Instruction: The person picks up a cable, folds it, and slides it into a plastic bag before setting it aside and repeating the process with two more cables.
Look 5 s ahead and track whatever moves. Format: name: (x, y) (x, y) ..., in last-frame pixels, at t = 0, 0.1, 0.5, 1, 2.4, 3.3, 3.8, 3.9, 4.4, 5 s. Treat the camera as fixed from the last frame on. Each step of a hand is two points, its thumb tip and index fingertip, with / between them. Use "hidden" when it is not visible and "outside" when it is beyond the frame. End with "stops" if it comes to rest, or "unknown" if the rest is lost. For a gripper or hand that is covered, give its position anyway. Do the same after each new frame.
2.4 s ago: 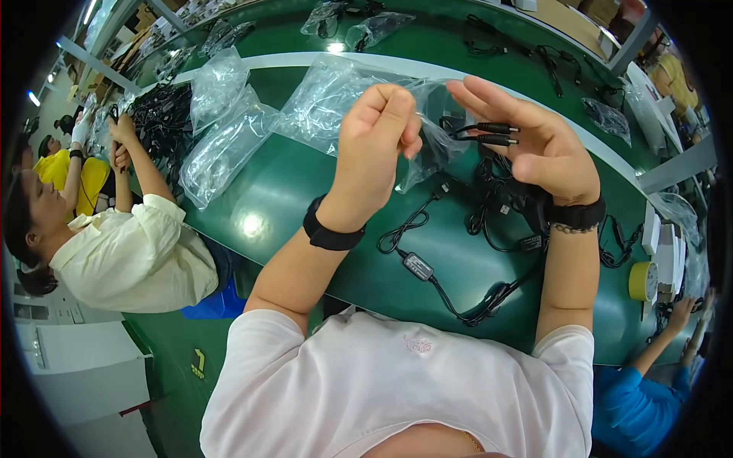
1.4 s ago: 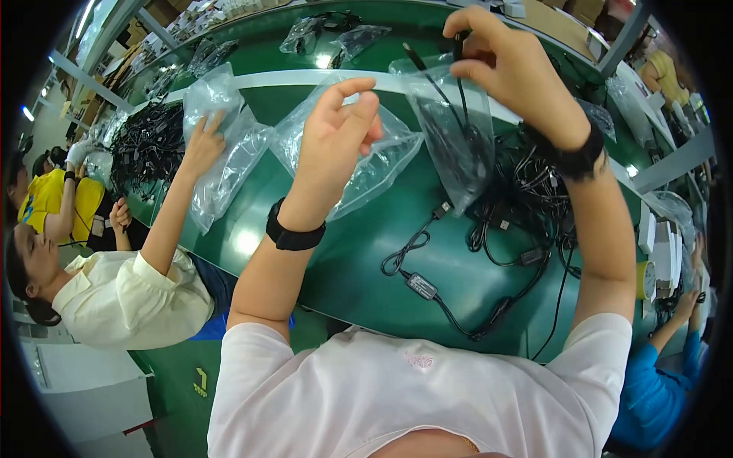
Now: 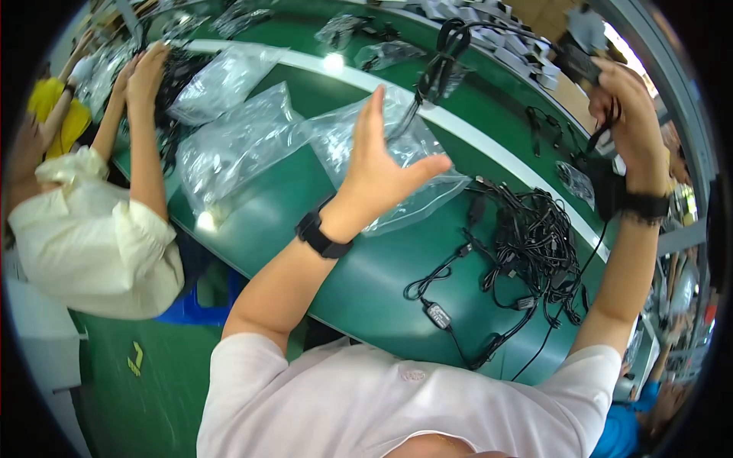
black cable: (504, 40) (432, 78) (373, 160) (350, 161) (528, 174) (507, 186) (498, 159) (482, 153) (507, 152) (513, 160)
small clear plastic bag: hidden hidden hidden hidden hidden hidden (421, 189) (432, 186) (374, 184) (368, 235)
large clear bag of small bags: (384, 160) (384, 160) (384, 160) (384, 160) (384, 160) (362, 130) (428, 171) (433, 173) (429, 166) (429, 166)
left hand: (433, 161)/(384, 98) (421, 153)/(391, 111) (374, 112)/(392, 111) (308, 97)/(343, 114) (379, 194)/(374, 188) (371, 155)/(367, 154) (429, 198)/(423, 195) (443, 198)/(437, 197) (383, 112)/(375, 105) (365, 292)/(370, 253)
right hand: (595, 70)/(582, 69) (558, 94)/(537, 80) (414, 188)/(403, 167) (427, 193)/(402, 203) (540, 194)/(518, 178) (518, 204)/(509, 205) (506, 187)/(481, 172) (482, 172)/(465, 162) (506, 171)/(496, 172) (512, 168)/(498, 169)

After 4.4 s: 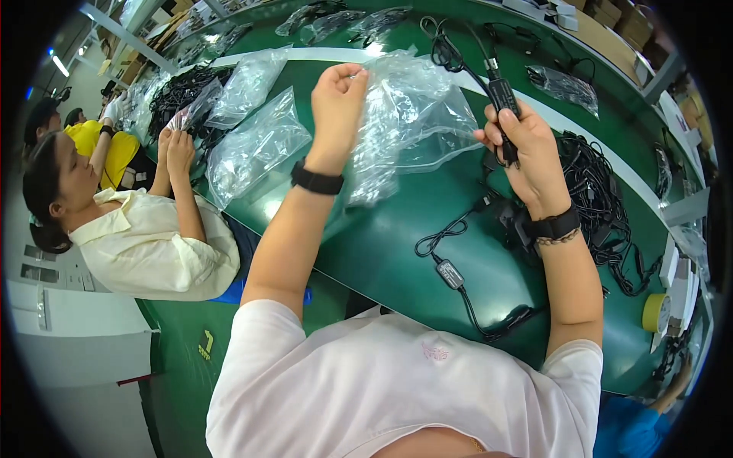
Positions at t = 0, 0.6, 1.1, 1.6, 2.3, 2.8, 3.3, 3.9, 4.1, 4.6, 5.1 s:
black cable: (490, 82) (501, 94) (452, 211) (465, 192) (458, 156) (435, 153) (454, 136) (449, 124) (462, 136) (574, 37) (499, 41)
small clear plastic bag: (376, 143) (379, 195) (350, 173) (343, 164) (375, 129) (405, 126) (421, 125) (432, 144) (449, 158) (573, 35) (500, 40)
black cable: (573, 60) (573, 60) (573, 60) (573, 60) (573, 60) (573, 60) (573, 60) (573, 60) (573, 60) (573, 60) (488, 19)
left hand: (368, 75)/(362, 71) (379, 250)/(381, 210) (384, 199)/(380, 196) (384, 188)/(381, 181) (446, 152)/(446, 148) (421, 136)/(422, 133) (455, 145)/(455, 138) (430, 92)/(435, 91) (452, 94)/(456, 92) (414, 123)/(413, 120) (421, 141)/(422, 134)
right hand: (502, 106)/(492, 109) (512, 103)/(499, 107) (499, 222)/(479, 206) (497, 212)/(482, 197) (481, 178)/(461, 141) (488, 183)/(466, 147) (480, 152)/(453, 114) (479, 155)/(454, 94) (499, 135)/(479, 109) (593, 62)/(584, 51) (526, 39)/(530, 33)

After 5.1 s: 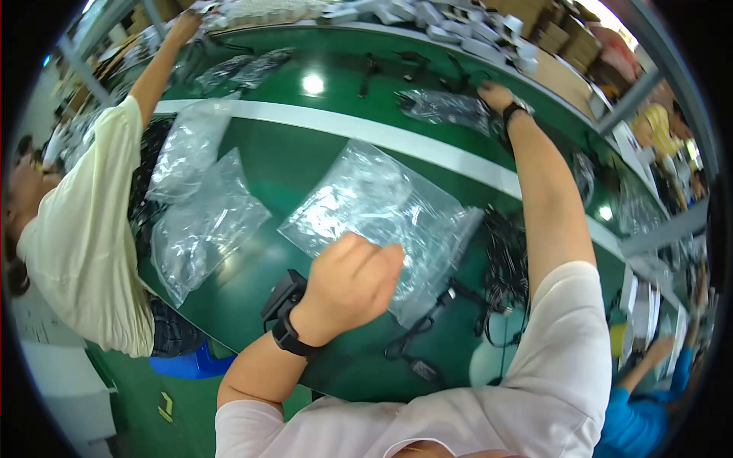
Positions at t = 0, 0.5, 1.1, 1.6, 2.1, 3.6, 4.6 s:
black cable: (460, 78) (519, 3) (495, 243) (517, 273) (412, 256) (342, 225) (421, 218)
left hand: (398, 257)/(402, 254) (397, 249)/(394, 238) (404, 212)/(414, 201) (436, 275)/(455, 220) (364, 213)/(412, 210) (377, 211)/(364, 245) (372, 209)/(408, 181)
right hand: (487, 91)/(491, 84) (547, 17)/(541, 7) (600, 198)/(543, 122) (559, 209)/(543, 159) (442, 307)/(425, 255) (416, 295)/(431, 250) (472, 267)/(452, 265)

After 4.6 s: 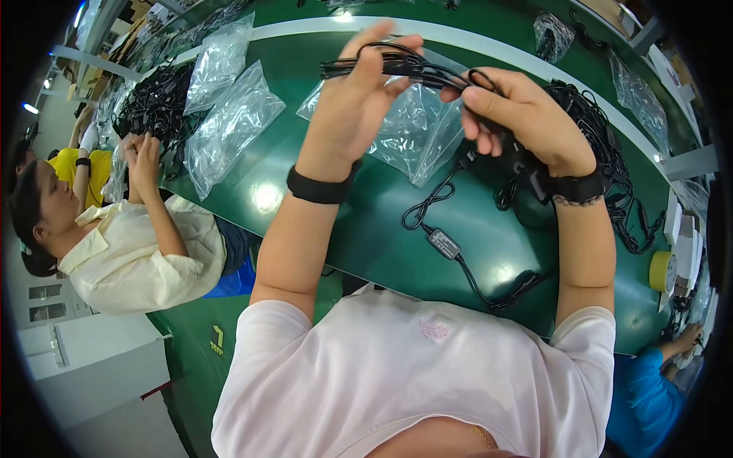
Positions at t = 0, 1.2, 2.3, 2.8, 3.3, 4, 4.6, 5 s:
black cable: (415, 69) (450, 77) (444, 93) (481, 66) (459, 95) (424, 113) (408, 104) (430, 121)
small clear plastic bag: hidden hidden (394, 128) (254, 58) (371, 112) (327, 85) (302, 99) (357, 114)
large clear bag of small bags: (395, 120) (352, 102) (383, 116) (372, 107) stops
left hand: (339, 41)/(383, 28) (380, 129)/(391, 109) (390, 104)/(391, 105) (381, 43)/(361, 24) (402, 82)/(401, 84) (419, 85)/(410, 79) (387, 67)/(383, 68) (446, 111)/(444, 105)
right hand: (465, 99)/(449, 107) (457, 89)/(448, 97) (449, 96)/(437, 103) (485, 69)/(463, 65) (494, 107)/(486, 113) (470, 135)/(447, 114) (456, 118)/(433, 94) (443, 129)/(437, 128)

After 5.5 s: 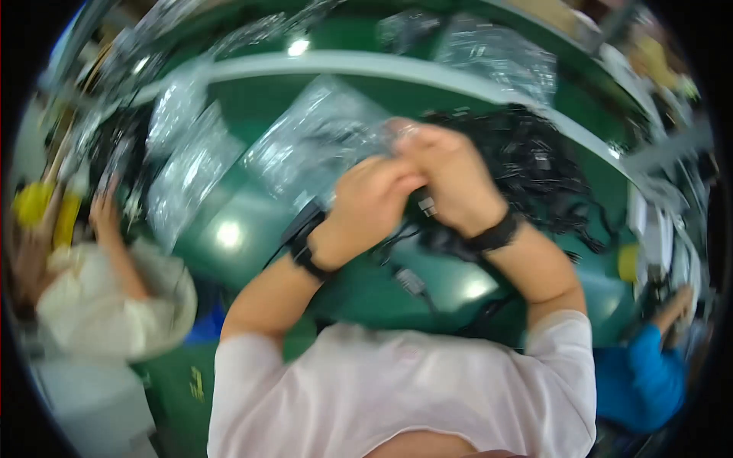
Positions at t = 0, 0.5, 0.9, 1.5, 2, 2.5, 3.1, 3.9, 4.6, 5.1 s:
black cable: (401, 160) (419, 143) (411, 151) (393, 157) (510, 0) (476, 41) stops
small clear plastic bag: (355, 143) (410, 139) (405, 144) (383, 161) outside (481, 39) stops
large clear bag of small bags: (315, 143) (315, 143) (315, 143) (315, 143) (315, 143) (313, 142) (330, 136) (326, 158) (346, 181) (346, 181)
small clear plastic bag: hidden hidden hidden hidden hidden hidden hidden hidden (450, 156) (354, 76)
left hand: (415, 181)/(411, 172) (390, 181)/(381, 183) (320, 137)/(325, 144) (380, 160)/(380, 156) (394, 181)/(373, 145) (348, 144)/(340, 140) (397, 170)/(397, 159) (379, 151)/(371, 142) (401, 139)/(387, 105) (340, 102)/(334, 106)
right hand: (403, 141)/(388, 139) (394, 159)/(387, 154) (386, 185)/(362, 144) (397, 140)/(391, 90) outside (377, 152)/(371, 148) (321, 152)/(289, 111) (333, 158)/(325, 149) (482, 143)/(472, 102) (500, 115)/(514, 70)

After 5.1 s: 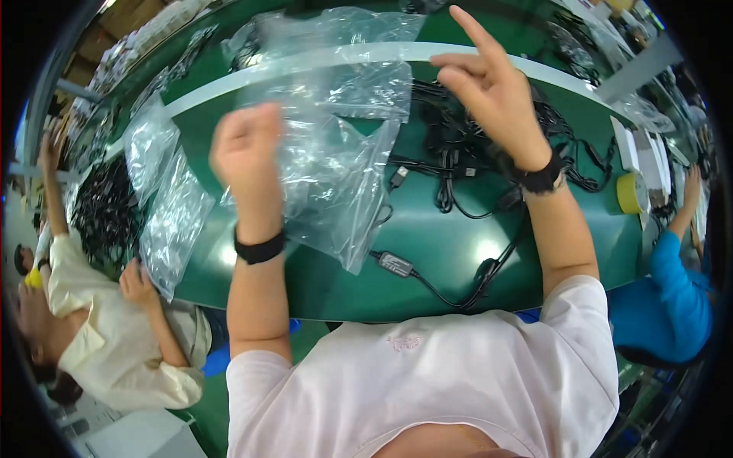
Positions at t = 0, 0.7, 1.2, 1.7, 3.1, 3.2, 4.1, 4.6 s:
small clear plastic bag: (281, 80) (212, 108) (266, 140) (425, 299) (358, 191) (367, 190) (355, 180) (320, 160)
black cable: hidden (493, 98) (596, 24) outside (313, 81) (322, 84) (320, 94) (278, 109)
left hand: (274, 111)/(270, 117) (260, 124)/(249, 150) (274, 126)/(264, 92) (469, 212)/(489, 169) (349, 114)/(356, 118) (361, 114)/(361, 110) (313, 110)/(324, 71) (265, 88)/(286, 87)
right hand: (449, 74)/(452, 21) (506, 62)/(500, 53) unknown

